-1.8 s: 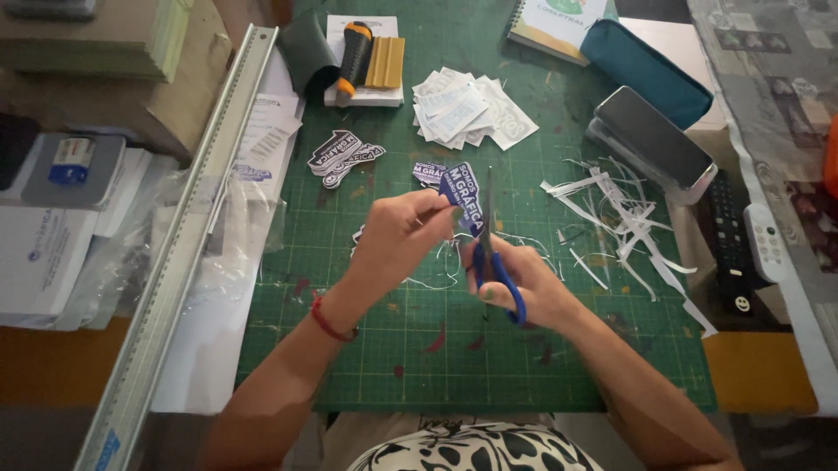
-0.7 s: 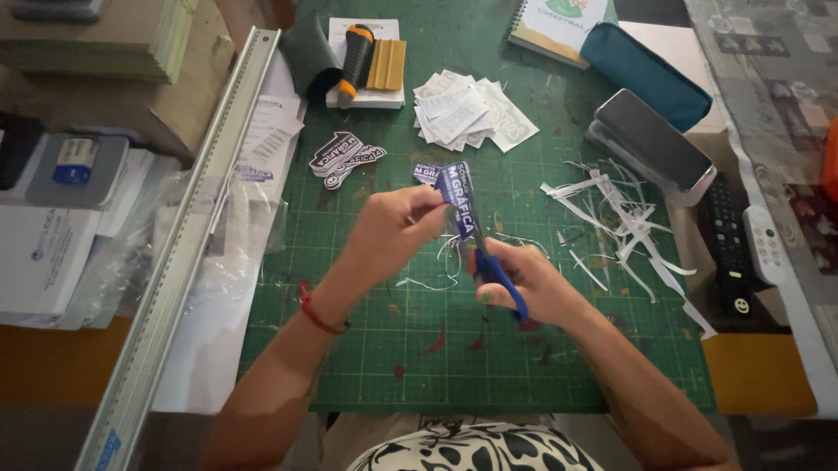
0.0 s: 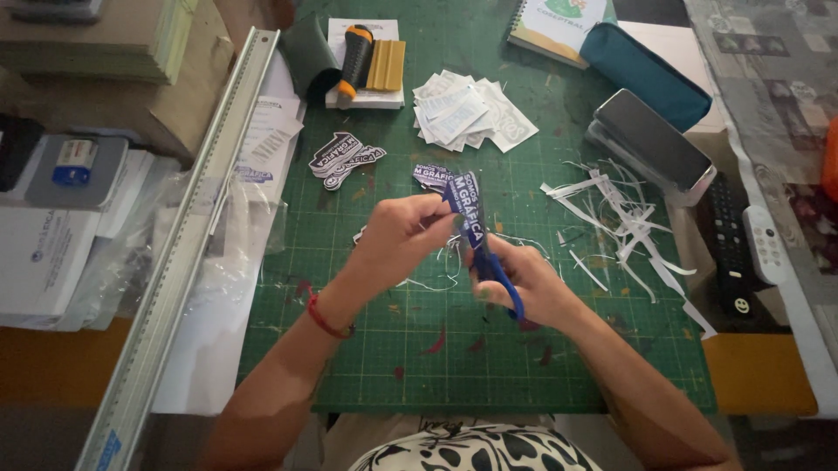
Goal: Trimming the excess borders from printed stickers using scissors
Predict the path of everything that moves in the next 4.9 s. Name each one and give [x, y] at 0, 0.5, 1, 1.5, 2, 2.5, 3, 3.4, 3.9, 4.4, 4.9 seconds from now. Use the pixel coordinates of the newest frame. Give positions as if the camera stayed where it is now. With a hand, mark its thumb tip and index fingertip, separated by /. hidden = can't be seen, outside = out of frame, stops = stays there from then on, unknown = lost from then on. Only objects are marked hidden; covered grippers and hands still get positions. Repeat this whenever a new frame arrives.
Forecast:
purple printed logo sticker: [467, 209] [475, 213] [482, 214] [475, 216] [469, 218] [469, 219] [478, 226] [481, 228] [475, 229] [466, 243] [466, 245]
left hand: [453, 220]/[448, 234] [463, 227]/[460, 240] [467, 229]/[468, 242] [462, 229]/[461, 243] [456, 230]/[453, 246] [459, 233]/[457, 237] [469, 234]/[464, 252] [469, 233]/[468, 255] [464, 232]/[455, 256] [457, 244]/[444, 263] [457, 247]/[448, 263]

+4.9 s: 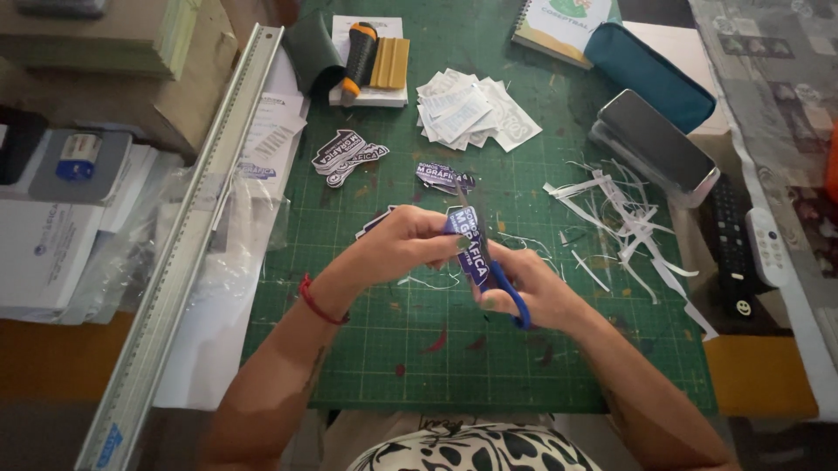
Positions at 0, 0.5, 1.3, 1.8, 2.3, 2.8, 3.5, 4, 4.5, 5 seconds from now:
blue-handled scissors: [487, 255] [488, 255] [490, 254] [497, 252] [494, 253] [495, 253] [488, 256] [488, 256] [503, 242] [512, 290]
purple printed logo sticker: [469, 243] [469, 246] [474, 248] [480, 236] [479, 246] [478, 247] [462, 255] [460, 256] [382, 150] [447, 174]
left hand: [460, 246]/[451, 261] [463, 252]/[455, 265] [465, 252]/[463, 267] [466, 228]/[471, 237] [470, 228]/[470, 242] [468, 230]/[468, 243] [460, 231]/[451, 253] [460, 235]/[448, 255] [368, 161]/[373, 124] [425, 174]/[442, 148]
right hand: [473, 306]/[471, 286] [471, 305]/[475, 286] [472, 303]/[475, 284] [474, 294]/[479, 272] [469, 293]/[463, 261] [467, 297]/[475, 277] [479, 306]/[484, 289] [483, 305]/[488, 288] [487, 282]/[488, 273] [488, 311]/[505, 306]

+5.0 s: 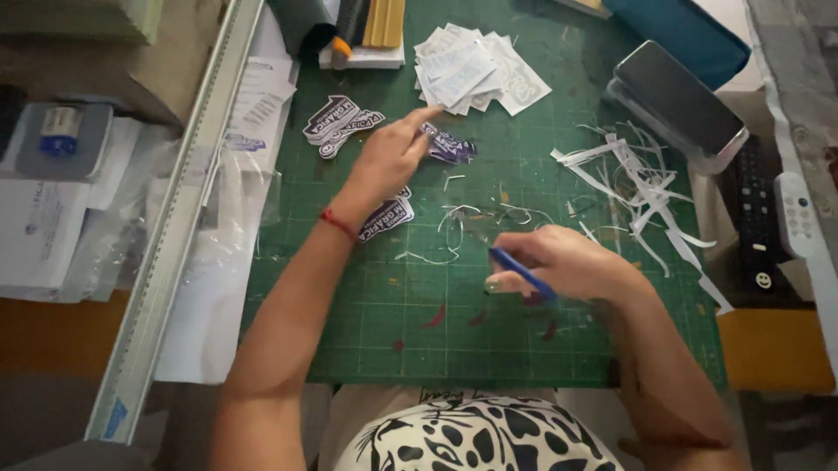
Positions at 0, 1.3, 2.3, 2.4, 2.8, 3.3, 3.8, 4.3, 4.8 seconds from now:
blue-handled scissors: [513, 266] [522, 217] [514, 203] [511, 205] [493, 221] [490, 221] [472, 236] [488, 231] [487, 228]
purple printed logo sticker: [388, 217] [467, 217] [396, 195] [395, 193] [383, 194] [381, 192] [439, 182] [466, 195] [470, 195]
left hand: [423, 142]/[441, 113] [479, 206]/[491, 210] [411, 180]/[408, 183] [407, 175]/[407, 182] [395, 173]/[396, 174] [398, 167]/[393, 177] [428, 156]/[418, 178] [460, 180]/[447, 201] [461, 181]/[453, 205]
right hand: [487, 288]/[506, 282] [517, 238]/[513, 257] [500, 230]/[501, 244] [496, 232]/[497, 247] [477, 248]/[487, 258] [476, 246]/[482, 255] [452, 272]/[463, 259] [463, 266]/[468, 249] [457, 264]/[462, 248]

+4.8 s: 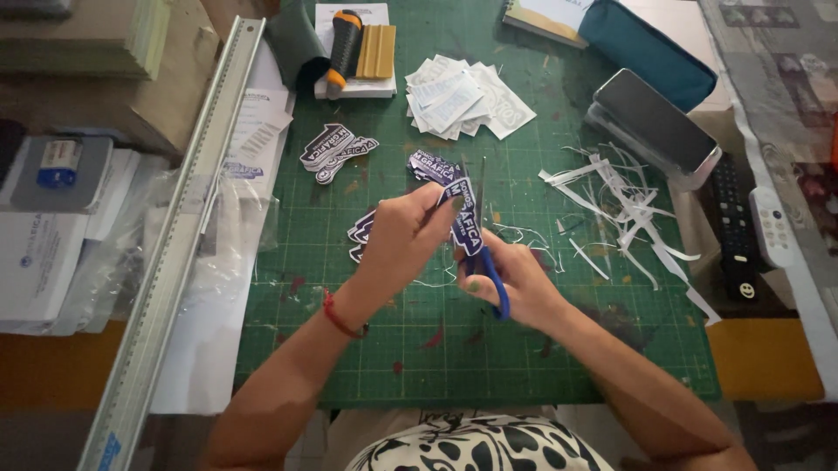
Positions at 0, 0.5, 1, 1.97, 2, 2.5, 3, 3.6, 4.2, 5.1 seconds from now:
purple printed logo sticker: [463, 217] [465, 219] [463, 220] [469, 229] [469, 229] [471, 236] [470, 237] [459, 226] [459, 218] [440, 211]
left hand: [454, 204]/[447, 227] [454, 205]/[450, 225] [454, 206]/[450, 231] [464, 214]/[455, 238] [463, 215]/[455, 238] [465, 220]/[457, 243] [466, 221]/[460, 244] [455, 210]/[460, 222] [451, 212]/[466, 209] [437, 198]/[440, 207]
right hand: [454, 284]/[458, 269] [455, 286]/[461, 271] [463, 291]/[471, 278] [462, 288]/[463, 267] [462, 288]/[463, 267] [464, 290]/[465, 265] [464, 285]/[472, 266] [469, 276]/[474, 265] [468, 272]/[462, 255] [458, 289]/[468, 280]

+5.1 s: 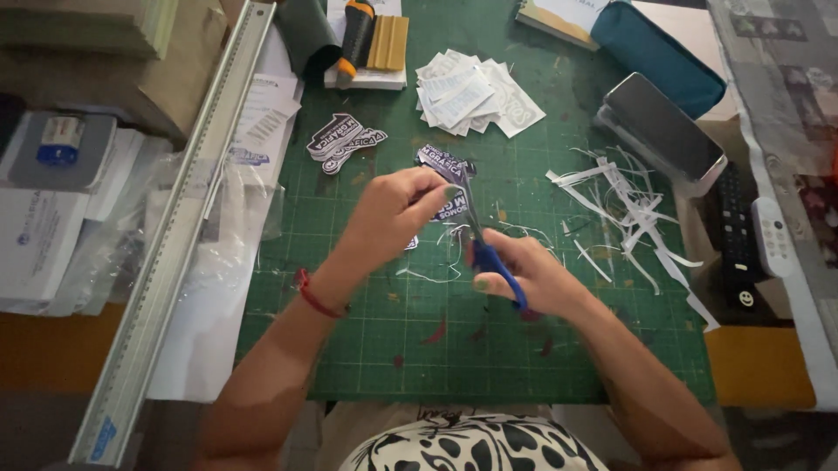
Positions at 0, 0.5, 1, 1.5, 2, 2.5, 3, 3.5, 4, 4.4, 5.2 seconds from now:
blue-handled scissors: [479, 245] [480, 243] [482, 241] [483, 241] [511, 225] [488, 232] [488, 233] [487, 236] [491, 237] [495, 231] [493, 225]
purple printed logo sticker: [450, 205] [455, 208] [459, 213] [461, 216] [481, 189] [455, 193] [458, 198] [456, 199] [462, 206] [465, 197] [473, 177]
left hand: [448, 192]/[450, 202] [451, 193]/[455, 204] [459, 199]/[460, 209] [459, 205]/[461, 215] [469, 216]/[484, 199] [462, 202]/[458, 230] [459, 202]/[448, 231] [460, 205]/[443, 238] [469, 215]/[454, 243] [464, 216]/[460, 231] [459, 199]/[463, 219]
right hand: [465, 285]/[474, 277] [467, 282]/[465, 269] [467, 279]/[467, 267] [468, 280]/[476, 269] [485, 256]/[480, 246] [469, 276]/[466, 257] [472, 282]/[465, 257] [471, 284]/[473, 269] [470, 279]/[473, 266] [476, 274]/[479, 261] [474, 275]/[467, 251]

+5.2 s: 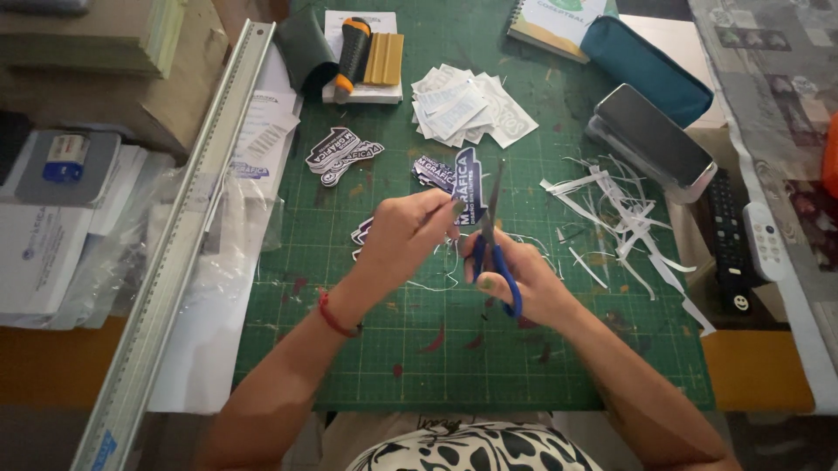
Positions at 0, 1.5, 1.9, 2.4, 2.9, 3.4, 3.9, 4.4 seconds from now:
blue-handled scissors: [487, 234] [474, 247] [472, 248] [472, 251] [479, 245] [490, 241] stops
purple printed logo sticker: [466, 187] [484, 196] [485, 200] [484, 201] [481, 190] [476, 191] [480, 195] [482, 199]
left hand: [453, 209]/[458, 228] [452, 208]/[453, 213] [453, 208]/[452, 218] [451, 207]/[453, 219] [457, 214]/[459, 220] [472, 222]/[468, 243] [482, 223]/[473, 250] [483, 230]/[474, 257]
right hand: [470, 283]/[462, 260] [458, 299]/[459, 277] [457, 301]/[457, 283] [457, 301]/[461, 283] [464, 289]/[453, 270] [477, 286]/[456, 262] [463, 286]/[459, 262] [467, 285]/[460, 260]

